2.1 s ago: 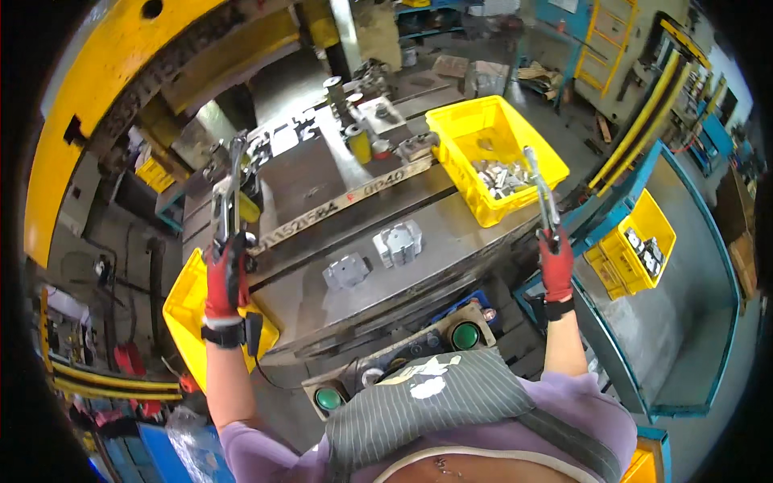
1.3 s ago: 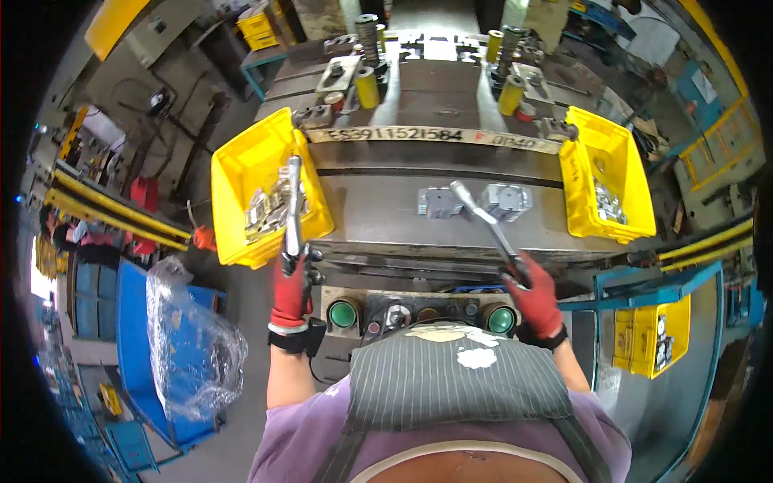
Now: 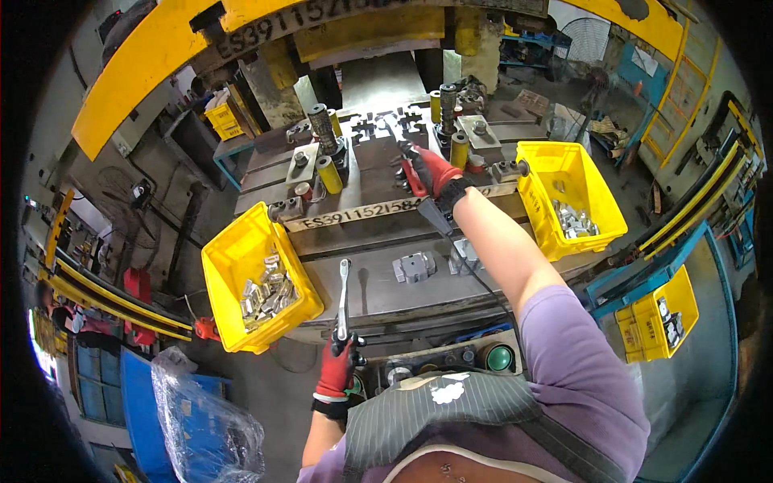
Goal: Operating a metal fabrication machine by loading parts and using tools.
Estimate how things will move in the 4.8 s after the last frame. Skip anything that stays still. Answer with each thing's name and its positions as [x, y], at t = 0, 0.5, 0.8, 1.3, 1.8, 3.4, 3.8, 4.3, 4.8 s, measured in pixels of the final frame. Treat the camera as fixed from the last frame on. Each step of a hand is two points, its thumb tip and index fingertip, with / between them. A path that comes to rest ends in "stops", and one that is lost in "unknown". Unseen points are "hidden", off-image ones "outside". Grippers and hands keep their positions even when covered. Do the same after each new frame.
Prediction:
silver locking pliers: [343, 302] [269, 357] [294, 388] hidden hidden [372, 141] [371, 137] [259, 311] [320, 286]
long steel tongs: [397, 136] [543, 208] [537, 339] hidden hidden [493, 152] [597, 238] [571, 229] [449, 284]
stamped metal bracket: hidden hidden hidden hidden hidden [383, 121] [389, 99] [245, 271] hidden
stamped metal bracket: hidden hidden hidden hidden hidden [469, 109] [596, 197] hidden hidden
left hand: [351, 339]/[342, 323] [291, 384]/[276, 372] [314, 393]/[310, 391] [343, 386]/[335, 385] [342, 383]/[334, 382] [382, 158]/[381, 155] [357, 180]/[366, 177] [280, 342]/[274, 332] [333, 327]/[331, 322]
right hand: [410, 142]/[406, 159] [526, 259]/[526, 246] [526, 361]/[528, 356] [509, 361]/[508, 356] [510, 362]/[510, 358] [507, 202]/[500, 186] [586, 284]/[596, 273] [559, 288]/[564, 273] [481, 329]/[482, 300]

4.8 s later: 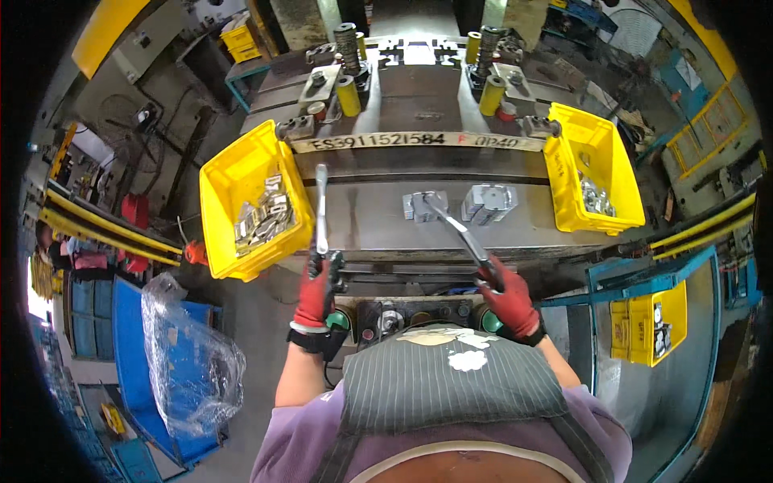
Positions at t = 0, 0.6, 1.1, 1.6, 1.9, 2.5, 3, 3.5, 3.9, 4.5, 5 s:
silver locking pliers: [321, 214] [346, 217] [349, 227] [345, 228] [296, 226] hidden hidden hidden hidden [212, 276] [356, 114]
long steel tongs: [459, 231] [448, 56] [444, 68] [440, 69] [440, 63] [530, 309] [537, 303] [545, 296] [551, 290] [438, 62] [438, 61]
formed sheet metal blank: [425, 204] [415, 41] [412, 54] [415, 56] [416, 56] [416, 56] [416, 56] hidden hidden hidden hidden
left hand: [329, 259]/[327, 254] [357, 261]/[347, 242] [358, 269]/[354, 264] [354, 273]/[350, 268] [314, 269]/[315, 266] [311, 333]/[309, 330] [329, 332]/[323, 328] [330, 328]/[325, 325] [298, 333]/[301, 330] [251, 293]/[244, 286] [367, 172]/[361, 147]
right hand: [485, 286]/[491, 255] [469, 93]/[475, 80] [453, 96]/[465, 83] [451, 84]/[446, 89] [457, 89]/[452, 96] [513, 333]/[518, 330] [500, 325]/[501, 324] [503, 323]/[504, 316] [529, 322]/[540, 311] [449, 90]/[461, 79] [445, 84]/[458, 72]

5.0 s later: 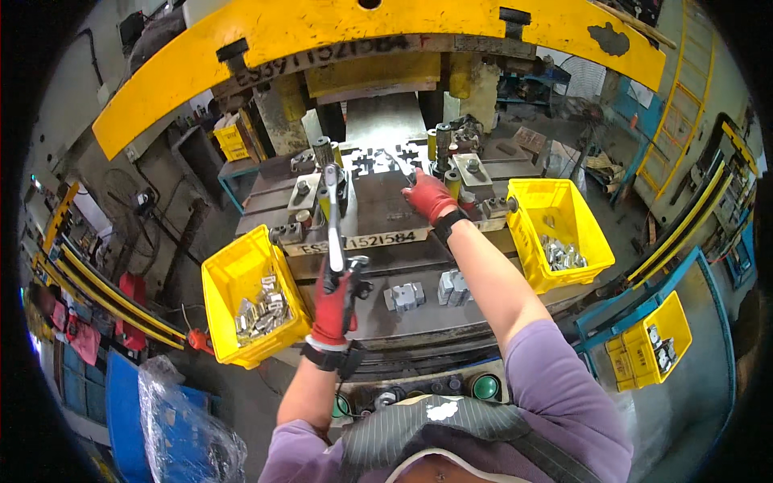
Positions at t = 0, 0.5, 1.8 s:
silver locking pliers: [335, 223] [361, 174] [241, 321]
long steel tongs: [400, 165] [469, 221] [545, 263]
stamped metal bracket: [377, 158] [369, 158] [233, 279]
stamped metal bracket: [388, 156] [445, 175] hidden
left hand: [348, 272]/[341, 251] [375, 192]/[376, 189] [264, 348]/[257, 342]
right hand: [407, 186]/[417, 172] [489, 276]/[486, 264] [533, 316]/[533, 310]

